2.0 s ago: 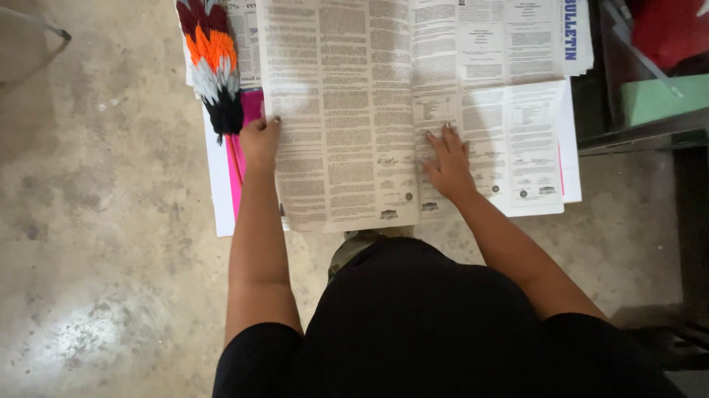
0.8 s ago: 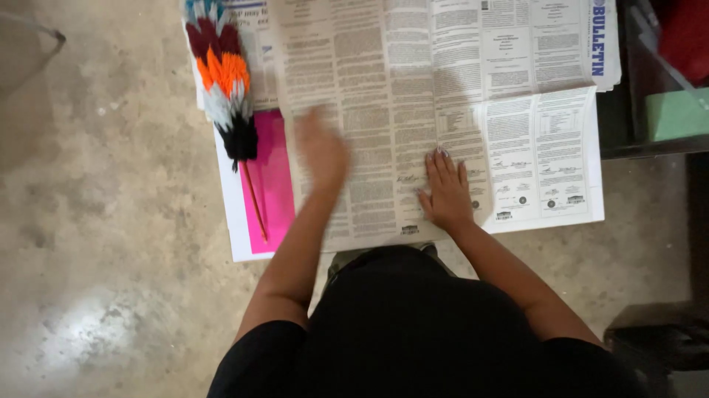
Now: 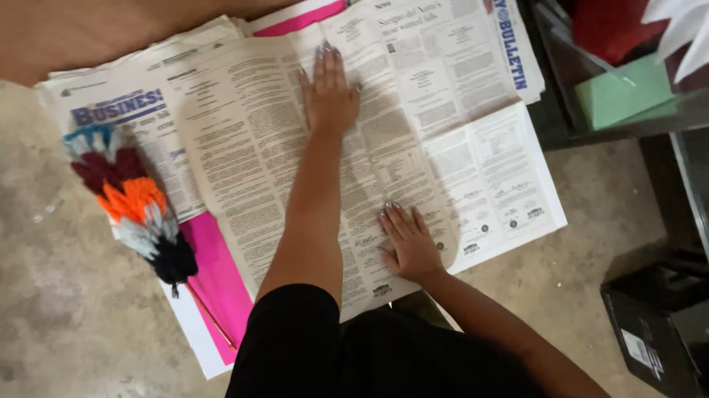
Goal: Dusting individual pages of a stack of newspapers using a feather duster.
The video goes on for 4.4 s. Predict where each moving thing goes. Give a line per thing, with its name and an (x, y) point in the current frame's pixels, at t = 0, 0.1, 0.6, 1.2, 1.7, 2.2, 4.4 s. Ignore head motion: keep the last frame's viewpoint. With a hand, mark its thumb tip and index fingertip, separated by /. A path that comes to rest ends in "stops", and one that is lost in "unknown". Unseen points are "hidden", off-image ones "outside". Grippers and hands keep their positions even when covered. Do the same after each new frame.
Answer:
multicolored feather duster: (150, 234) (150, 234) (150, 234) (296, 220) (451, 247) (544, 201) (430, 188)
left hand: (354, 83)/(334, 53) (355, 75)/(332, 44) (232, 252)/(173, 254) (335, 300)/(335, 277) (416, 279)/(413, 255) (414, 279)/(399, 249) (418, 279)/(409, 250)
right hand: (379, 248)/(382, 211) (379, 248)/(382, 211) (377, 248)/(377, 212) (381, 303)/(374, 279) (466, 300)/(460, 296) (517, 260)/(520, 253) (455, 251)/(442, 244)

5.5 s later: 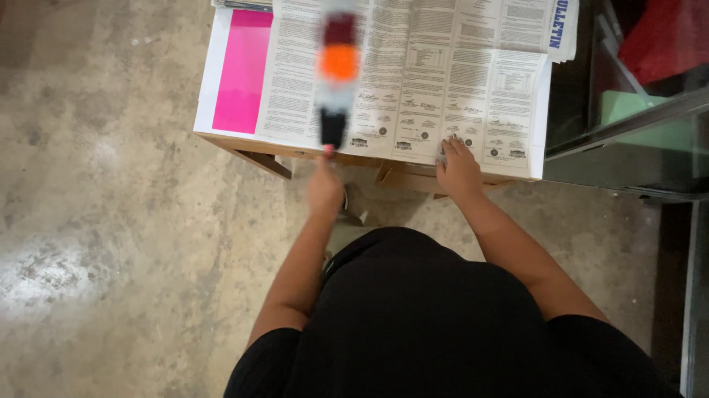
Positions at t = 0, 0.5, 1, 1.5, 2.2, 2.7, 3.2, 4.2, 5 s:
multicolored feather duster: (337, 92) (242, 84) outside outside outside outside stops
open newspaper: (407, 39) (407, 39) (407, 39) (407, 39) (407, 39) (407, 39) (415, 30) (398, 50) (409, 46)
left hand: (331, 168)/(323, 153) (271, 162)/(261, 147) (369, 62)/(366, 47) (315, 63)/(313, 51) (248, 70)/(229, 56) (396, 165)/(410, 136) (394, 158)/(409, 133) (274, 58)/(270, 62) (349, 64)/(355, 41)
right hand: (440, 161)/(445, 142) (442, 156)/(445, 140) (440, 137)/(453, 110) (437, 135)/(451, 111) (524, 152)/(545, 145) (545, 161)/(553, 161) (551, 146)/(552, 146) (389, 67)/(396, 42) (370, 81)/(385, 57)

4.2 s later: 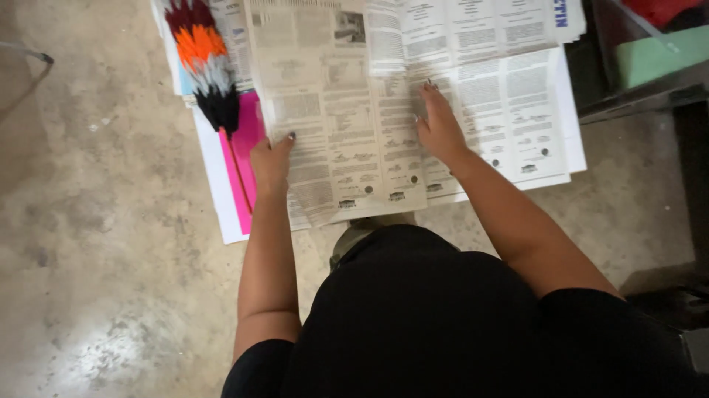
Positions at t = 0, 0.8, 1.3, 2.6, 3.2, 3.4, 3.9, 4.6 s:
multicolored feather duster: (212, 80) (212, 80) (212, 80) (258, 41) (494, 107) (459, 131) (473, 125) (462, 26)
open newspaper: (412, 80) (420, 62) stops
left hand: (293, 139)/(287, 140) (371, 121)/(372, 94) (427, 54)/(413, 22) (305, 161)/(301, 158) (447, 178)/(442, 148) (447, 179)/(441, 149) (447, 174)/(444, 142) (438, 179)/(439, 140)
right hand: (418, 118)/(420, 89) (397, 129)/(405, 98) (412, 158)/(418, 124) (424, 152)/(424, 122) (497, 193)/(496, 194) (491, 204)/(491, 198) (501, 203)/(502, 204) (477, 124)/(484, 112)

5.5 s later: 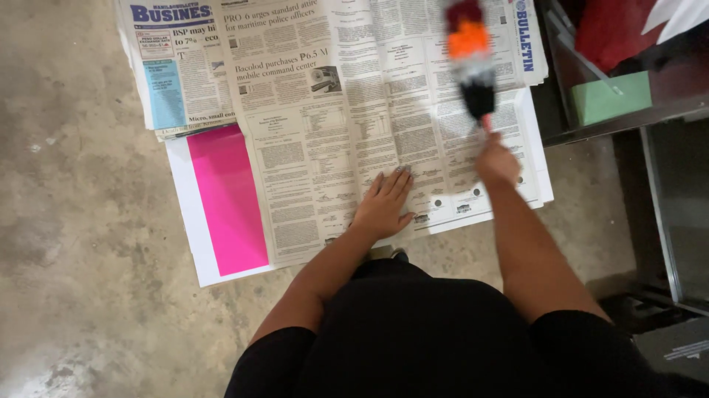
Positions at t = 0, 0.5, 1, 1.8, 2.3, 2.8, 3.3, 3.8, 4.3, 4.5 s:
multicolored feather duster: (473, 69) (447, 116) (371, 177) (303, 216) (326, 71) (341, 42) (204, 95) (176, 98) stops
open newspaper: (384, 105) (384, 105) (384, 105) (384, 105) (384, 105) (384, 105) (384, 105) (384, 105) (384, 105) (400, 94)
left hand: (414, 214)/(412, 178) (438, 203)/(430, 189) (363, 248)/(358, 246) (317, 287)/(307, 271) (349, 181)/(337, 164) (350, 136)/(337, 124) (234, 178)/(227, 171) (273, 175)/(250, 172) (423, 221)/(429, 187) (426, 219)/(430, 185)
right hand: (489, 150)/(497, 137) (440, 200)/(439, 193) (457, 220)/(455, 197) (458, 215)/(453, 192) (460, 206)/(460, 192) (475, 210)/(474, 196) (478, 201)/(478, 192) (527, 183)/(544, 179) (541, 176)/(546, 166) (551, 176)/(552, 161)

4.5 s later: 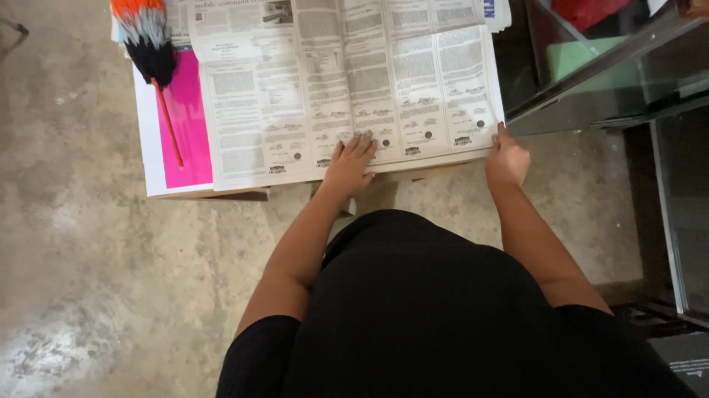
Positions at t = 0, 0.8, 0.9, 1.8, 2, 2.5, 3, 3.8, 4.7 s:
multicolored feather duster: (145, 29) (145, 29) (145, 29) (145, 29) (145, 29) (148, 28) (400, 78) (451, 97) (359, 10)
open newspaper: (346, 50) (337, 54) (327, 55) (333, 60) (340, 56) stops
left hand: (371, 177)/(375, 142) (376, 54)/(366, 55) (341, 51)/(333, 48) (210, 119)/(205, 121) (182, 110)/(147, 94) (197, 119)/(193, 115) (352, 173)/(353, 149) (352, 178)/(351, 147) (302, 156)/(302, 126)
right hand: (498, 140)/(500, 125) (392, 93)/(387, 93) (341, 105)/(336, 100) (335, 105)/(339, 79) (329, 107)/(339, 77) (314, 131)/(326, 104) (387, 149)/(387, 151) (449, 175)/(450, 168) (382, 88)/(384, 79)

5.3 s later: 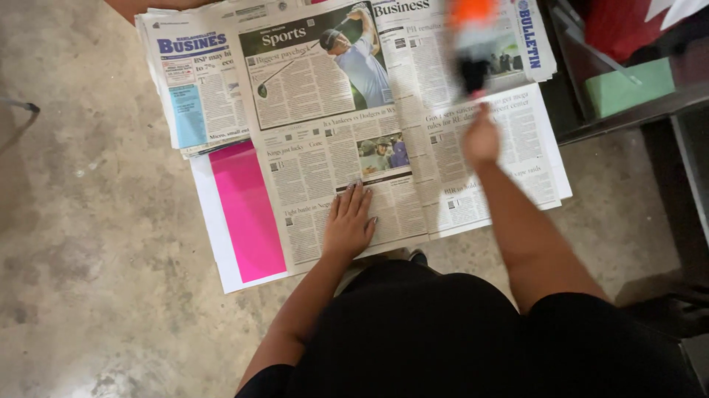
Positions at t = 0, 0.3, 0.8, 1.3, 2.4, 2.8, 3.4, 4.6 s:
multicolored feather duster: (473, 39) (443, 74) (472, 92) (414, 179) (283, 237) (356, 101) (338, 62) (210, 151)
left hand: (375, 221)/(370, 191) (374, 223)/(370, 193) (397, 223)/(391, 198) (398, 247)/(390, 232) (309, 299)/(300, 287) (367, 197)/(356, 181) (351, 150)/(334, 129) (237, 220)/(225, 213)
right hand: (476, 127)/(484, 106) (472, 146)/(476, 126) (465, 177)/(471, 161) (471, 214)/(474, 193) (485, 208)/(492, 181) (489, 204)/(495, 181) (489, 206)/(496, 177) (502, 197)/(506, 177)

